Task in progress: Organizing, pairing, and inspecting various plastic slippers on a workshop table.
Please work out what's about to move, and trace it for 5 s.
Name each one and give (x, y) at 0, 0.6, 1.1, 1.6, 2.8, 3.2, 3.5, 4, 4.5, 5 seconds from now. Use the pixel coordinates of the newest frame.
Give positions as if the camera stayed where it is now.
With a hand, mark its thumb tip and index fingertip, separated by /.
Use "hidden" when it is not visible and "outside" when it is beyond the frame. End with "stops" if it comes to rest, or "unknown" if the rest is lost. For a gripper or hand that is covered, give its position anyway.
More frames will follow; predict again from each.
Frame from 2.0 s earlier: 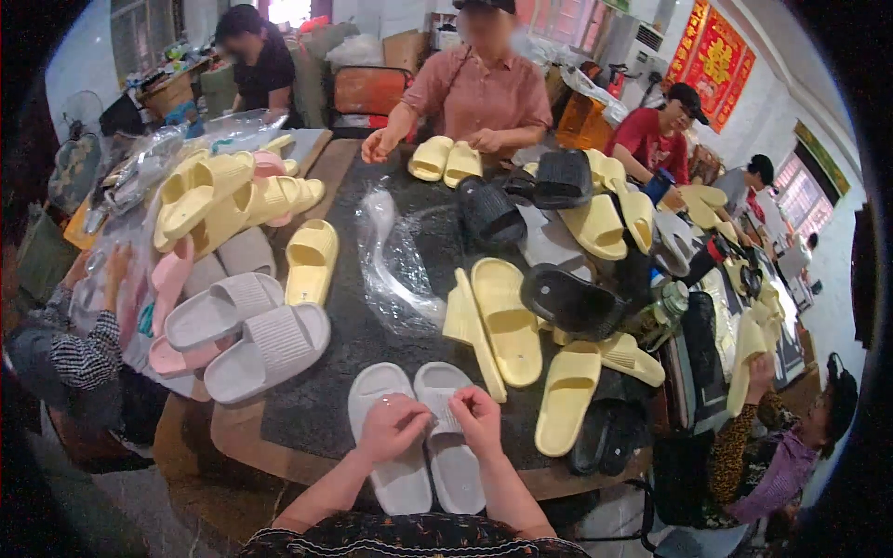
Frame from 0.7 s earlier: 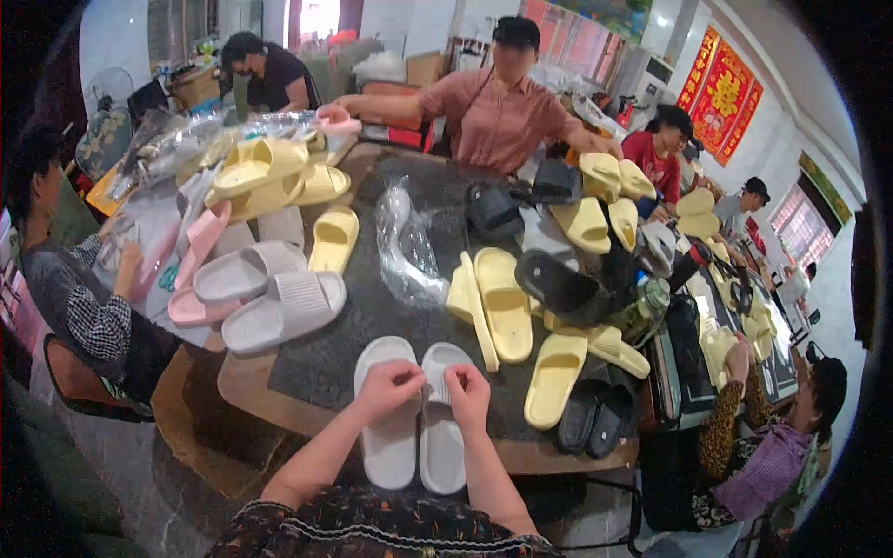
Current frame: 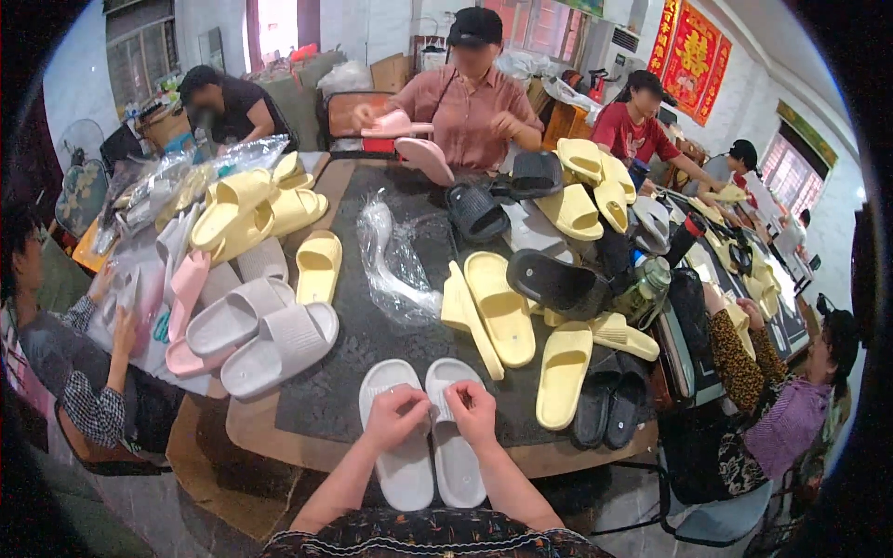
right hand: (447, 390)/(449, 394) (503, 375)/(597, 383) (437, 381)/(428, 381) (450, 350)/(509, 312) (433, 374)/(434, 375) (431, 383)/(441, 395) (429, 375)/(434, 387) (492, 349)/(481, 366) (500, 382)/(502, 377) (499, 386)/(502, 382)

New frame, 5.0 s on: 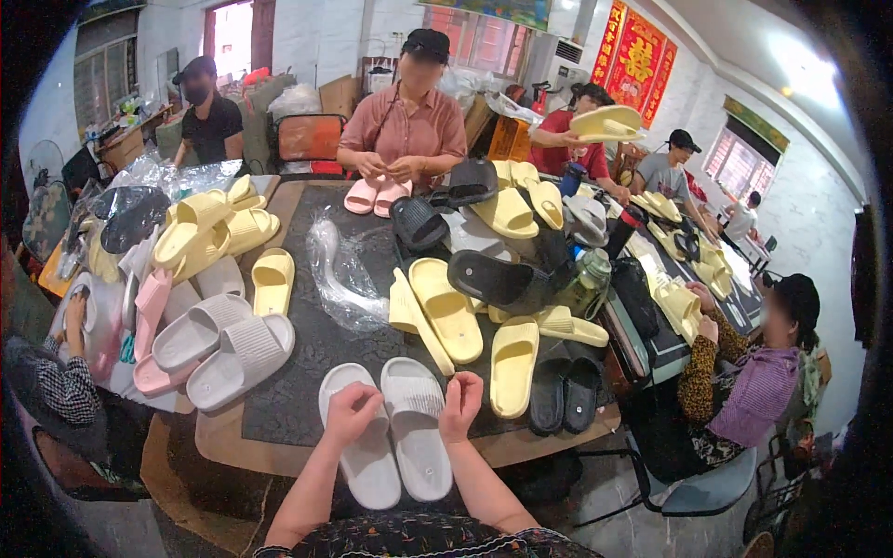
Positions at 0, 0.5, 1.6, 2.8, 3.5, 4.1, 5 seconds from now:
pair of light gray slippers: (388, 432) (388, 432) (388, 432) (388, 435) (539, 371) (573, 353) (573, 353)
pair of light gray slippers: hidden hidden (198, 308) (201, 297) (296, 401) (377, 419) (392, 439)
left hand: (379, 400)/(377, 398) (379, 401)/(377, 400) (388, 409)/(386, 399) (201, 295)/(197, 272) (285, 412)/(279, 387) (386, 436)/(363, 393) (374, 384)/(366, 382)
right hand: (454, 382)/(456, 378) (453, 388)/(458, 383) (445, 402)/(451, 396) (380, 440)/(403, 439) (546, 390)/(558, 385) (463, 415)/(474, 391) (387, 385)/(396, 369)

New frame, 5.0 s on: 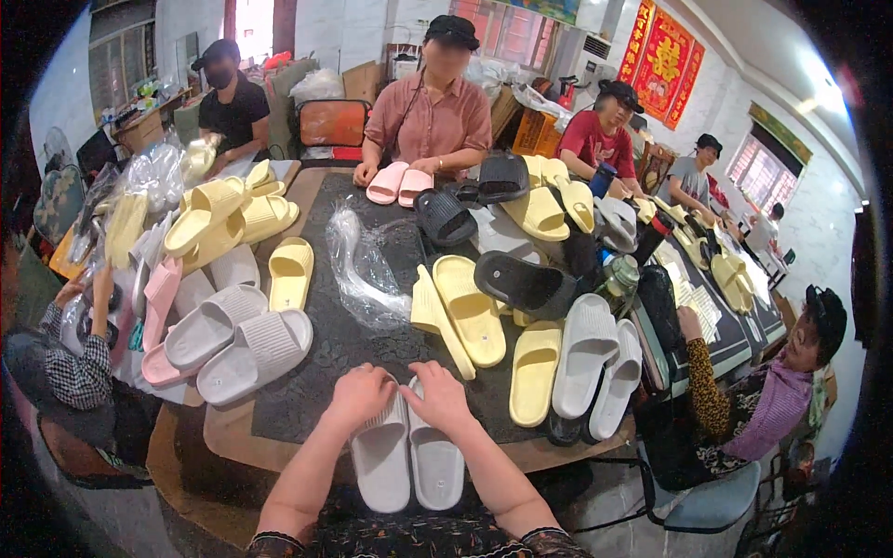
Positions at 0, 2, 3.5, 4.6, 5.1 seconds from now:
left hand: (391, 385)/(383, 382) (121, 201)/(149, 147) (325, 441)/(277, 347) (179, 461)/(164, 330) (399, 377)/(391, 364)
right hand: (405, 387)/(415, 371) (704, 176)/(674, 135) (569, 380)/(536, 316) (610, 360)/(589, 331) (409, 377)/(418, 369)

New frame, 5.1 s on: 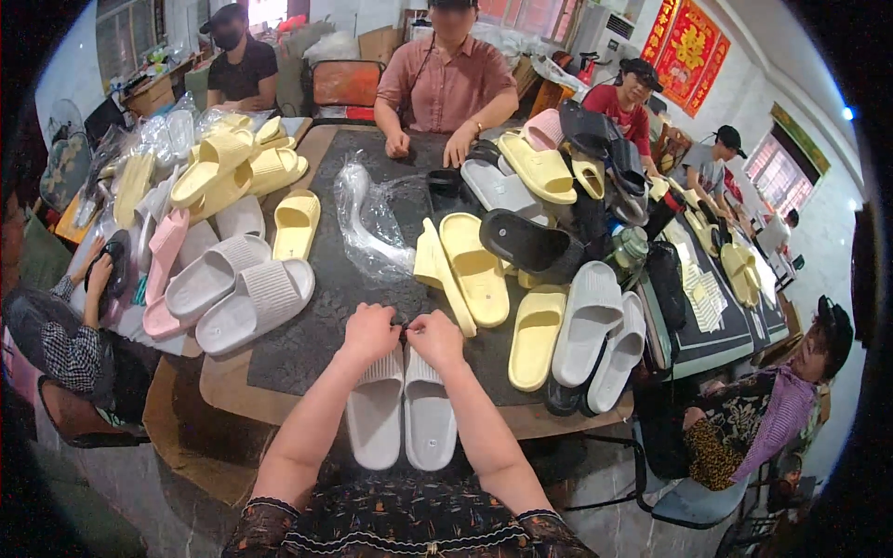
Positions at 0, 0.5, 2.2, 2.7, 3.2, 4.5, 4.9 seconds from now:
thin clear plastic tie: (403, 329) (411, 310) (413, 322) stops
left hand: (399, 330)/(392, 316) (405, 312)/(404, 307) (405, 322)/(403, 319) (407, 325)/(405, 323) (403, 323)/(401, 321) (406, 325)/(404, 323) (401, 319)/(399, 317)

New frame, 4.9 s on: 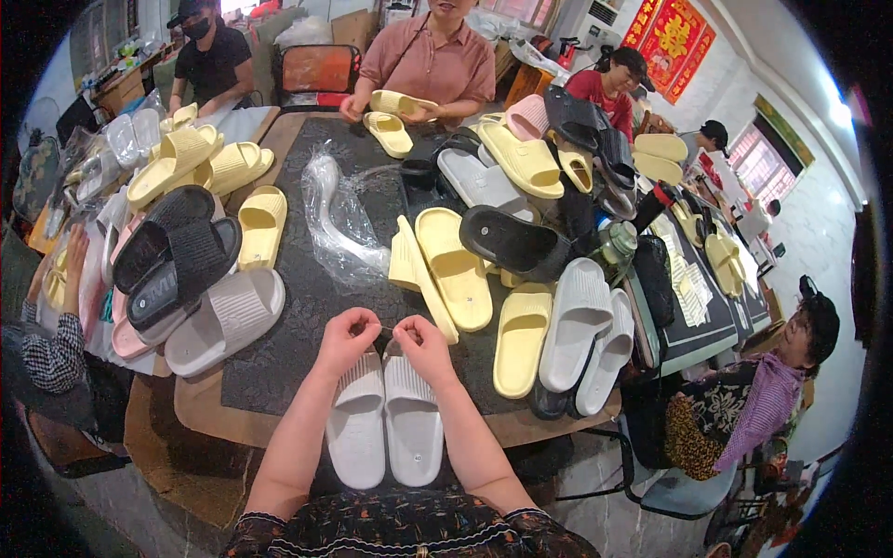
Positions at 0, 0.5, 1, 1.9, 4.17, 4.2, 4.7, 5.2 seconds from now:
thin clear plastic tie: (386, 329) (390, 331) (389, 332) (392, 331) (395, 369) stops
left hand: (378, 328)/(376, 325) (384, 333)/(381, 331) (382, 332)/(381, 328) (384, 332)/(381, 329) (386, 371)/(384, 368) (385, 369)/(383, 367) (383, 370)/(381, 366) (378, 370)/(376, 366)
right hand: (397, 331)/(399, 333) (396, 332)/(398, 334) (395, 331)/(397, 333) (395, 331)/(397, 332) (402, 369)/(405, 368) stops

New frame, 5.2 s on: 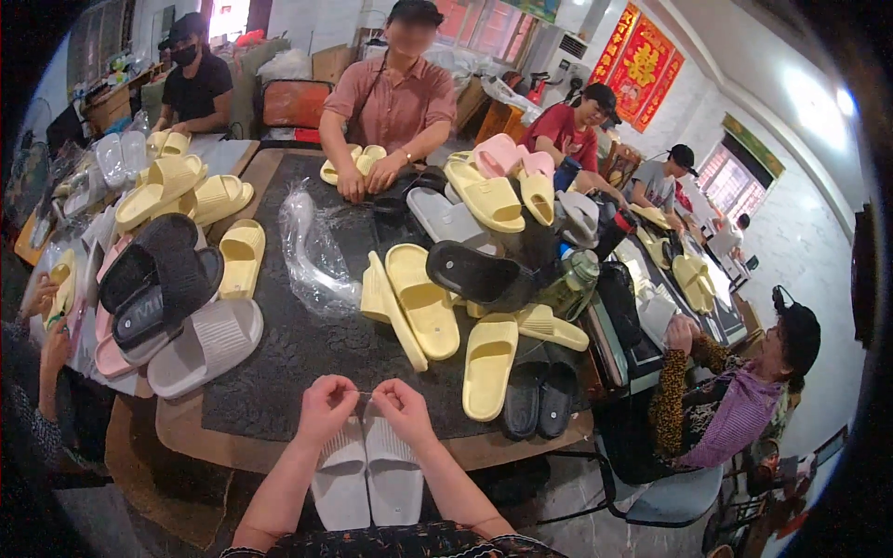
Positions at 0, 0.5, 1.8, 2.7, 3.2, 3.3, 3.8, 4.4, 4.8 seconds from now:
left hand: (353, 395)/(351, 391) (353, 389)/(350, 387) (220, 436)/(214, 318) (184, 415)/(219, 392) (200, 426)/(204, 398) (188, 456)/(172, 419) outside (305, 243)/(236, 235) (305, 273)/(239, 254)
right hand: (376, 394)/(378, 394) (386, 389)/(387, 377) (551, 354)/(515, 285) (339, 369)/(318, 368) (438, 382)/(424, 384) (478, 398)/(462, 392) (545, 537)/(564, 501) (386, 244)/(413, 221) (387, 275)/(412, 255)

